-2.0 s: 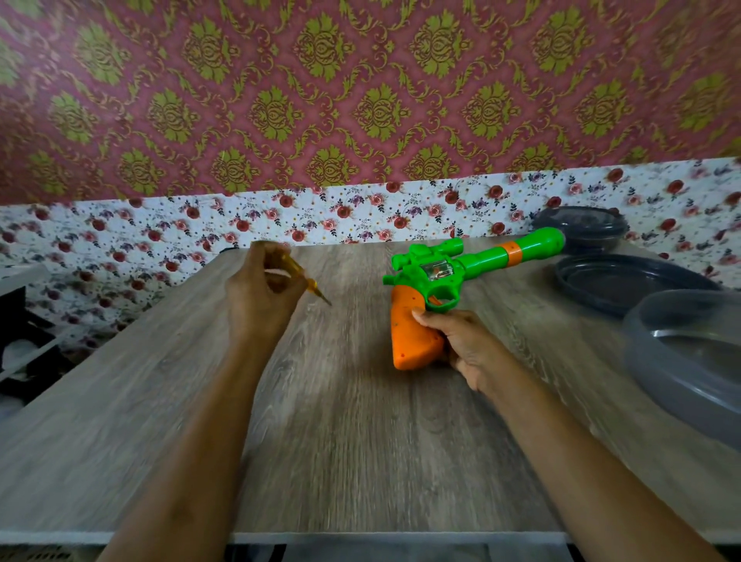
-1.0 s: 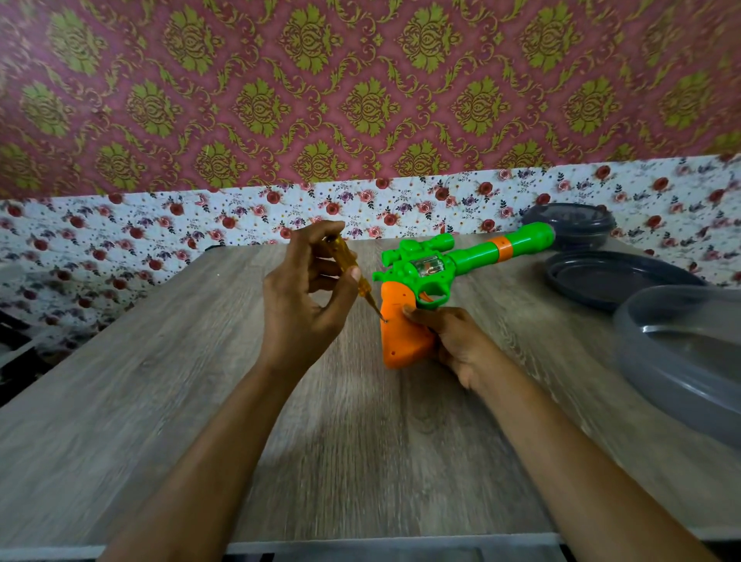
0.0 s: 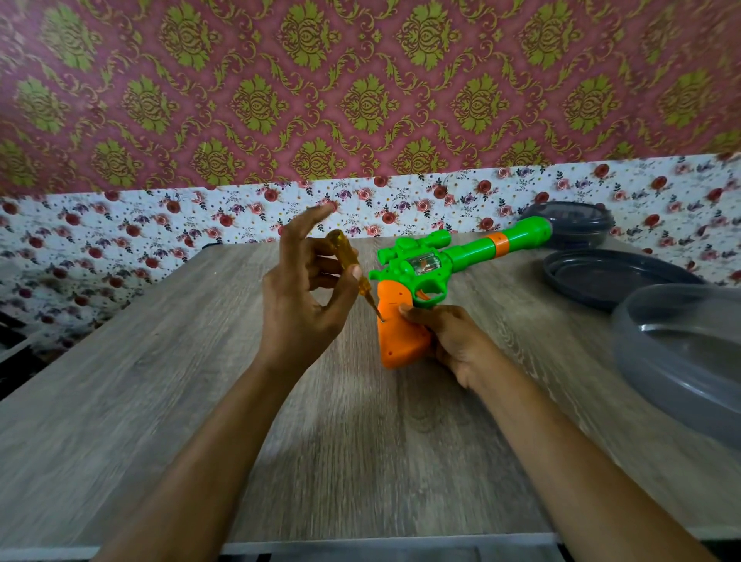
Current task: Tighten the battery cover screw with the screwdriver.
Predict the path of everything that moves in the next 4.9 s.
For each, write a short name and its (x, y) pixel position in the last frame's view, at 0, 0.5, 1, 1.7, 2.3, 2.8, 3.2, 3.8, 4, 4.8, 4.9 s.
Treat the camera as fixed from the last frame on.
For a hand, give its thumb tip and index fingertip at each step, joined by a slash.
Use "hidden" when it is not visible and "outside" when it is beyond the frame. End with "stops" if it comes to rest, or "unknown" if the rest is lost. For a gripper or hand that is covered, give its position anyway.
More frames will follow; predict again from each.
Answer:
green and orange toy gun: (432, 269) (423, 267) (420, 267) (420, 266) (419, 266) (431, 255) (433, 249) (434, 243) (435, 247) stops
yellow-handled screwdriver: (357, 273) (359, 282) (354, 281) (358, 285) (356, 282) (359, 280) (359, 296) (355, 315) (359, 329) (356, 316) (356, 317)
left hand: (357, 262)/(331, 211) (345, 248)/(341, 219) (327, 244)/(336, 215) (349, 248)/(350, 228) (339, 246)/(341, 215) (341, 251)/(342, 214) (353, 284)/(348, 242) (359, 316)/(338, 281) (352, 328)/(361, 301) (340, 308)/(339, 264) (340, 311)/(349, 267)

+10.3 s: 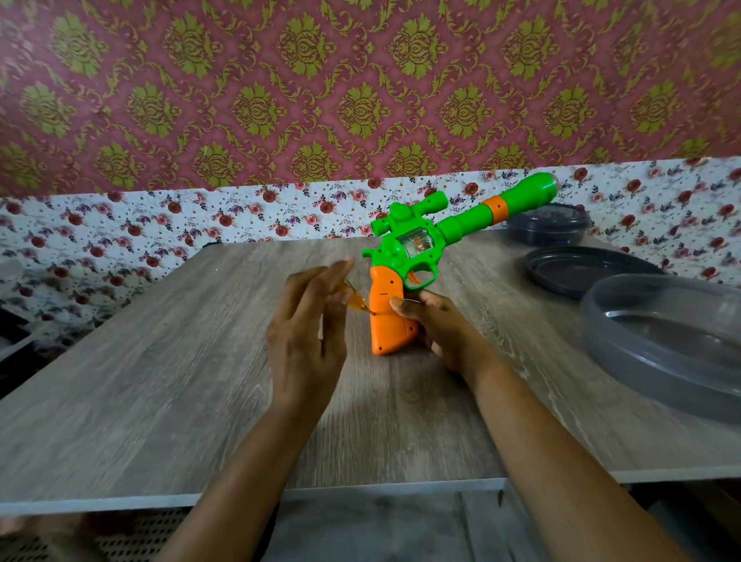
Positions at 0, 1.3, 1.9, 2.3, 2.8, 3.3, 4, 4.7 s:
left hand: (341, 286)/(344, 253) (350, 289)/(346, 254) (340, 288)/(350, 256) (348, 288)/(343, 253) (348, 290)/(346, 264) (348, 290)/(351, 268) (339, 288)/(340, 249) (352, 292)/(358, 265)

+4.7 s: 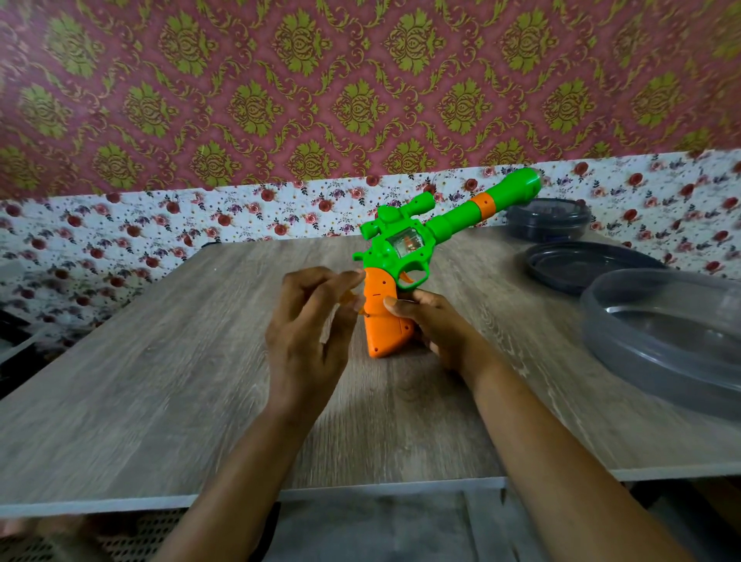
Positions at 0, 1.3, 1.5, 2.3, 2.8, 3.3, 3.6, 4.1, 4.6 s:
green and orange toy gun: (413, 245) (413, 246) (412, 245) (402, 248) (393, 284) (393, 290) (396, 292) (388, 288) (223, 293)
yellow-handled screwdriver: (350, 300) (344, 293) (345, 297) (328, 297) (328, 305) (341, 318) (342, 326) (355, 321) (200, 325)
left hand: (348, 290)/(352, 262) (323, 288)/(331, 246) (341, 286)/(344, 254) (324, 281)/(304, 235) (338, 309)/(335, 288) (361, 316)/(354, 313) (360, 325)/(346, 322) (376, 320)/(374, 292) (208, 327)/(208, 303)
right hand: (383, 301)/(378, 290) (380, 301)/(379, 295) (379, 301)/(378, 294) (375, 309)/(369, 300) (366, 314)/(368, 315) (375, 313)/(377, 322) (394, 310)/(404, 310) (392, 305)/(410, 276) (235, 311)/(259, 282)

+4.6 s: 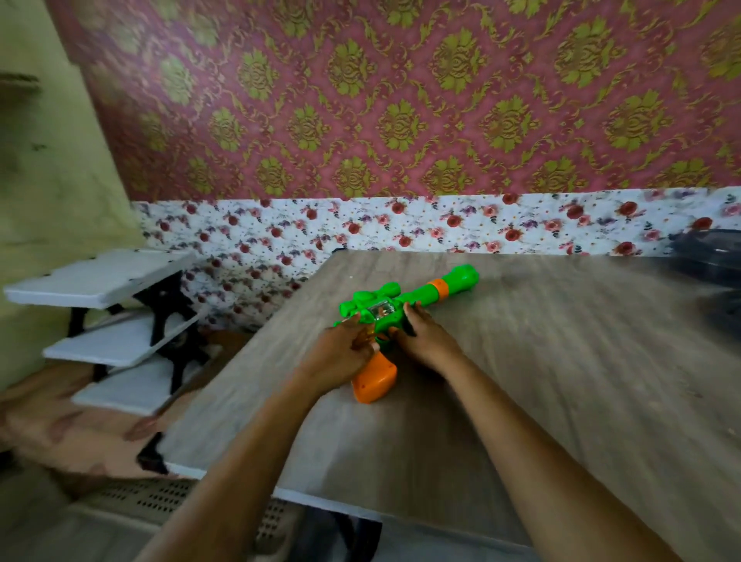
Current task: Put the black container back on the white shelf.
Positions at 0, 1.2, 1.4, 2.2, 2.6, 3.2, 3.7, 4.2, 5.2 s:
green and orange toy gun: (390, 312) (341, 307) stops
yellow-handled screwdriver: (362, 337) (659, 325) outside (646, 227) (560, 332) (629, 326) (598, 322) (583, 339) (603, 385)
large translucent round container: outside outside outside outside (693, 405) (678, 417) (675, 419) (668, 421) (673, 411)
large dark round lid: (725, 314) (725, 314) (725, 314) (558, 245) (570, 314) (631, 344) (628, 348) (626, 353) (630, 341)
left hand: (372, 342)/(368, 316) (693, 326)/(699, 322) outside (674, 232)/(647, 228) (585, 290)/(587, 297) (663, 327)/(651, 352) (639, 327)/(612, 340) (634, 326)/(598, 339) (696, 353)/(628, 346)
right hand: (388, 326)/(405, 299) outside outside outside outside outside outside outside outside

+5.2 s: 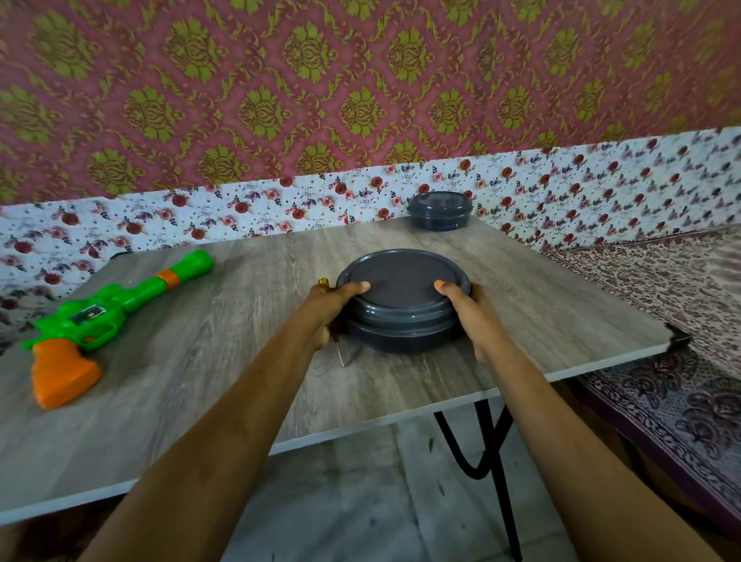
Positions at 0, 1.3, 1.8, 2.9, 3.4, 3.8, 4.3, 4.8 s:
yellow-handled screwdriver: (331, 320) (291, 221) (326, 218) (61, 220) outside outside outside outside
large translucent round container: (403, 324) (346, 216) (362, 216) (151, 221) outside outside outside outside
large dark round lid: (403, 283) (346, 188) (364, 193) (144, 189) outside outside outside outside
small black lidded container: (440, 210) (440, 210) (440, 208) (293, 212) (142, 232) (36, 251) outside outside
left hand: (371, 281)/(350, 287) (320, 187)/(315, 205) (342, 197)/(335, 204) (107, 195)/(104, 214) outside outside outside outside
right hand: (437, 277)/(450, 279) (385, 172)/(395, 193) (446, 191)/(449, 214) (284, 188)/(294, 205) (116, 200)/(145, 229) outside/(38, 247) outside outside

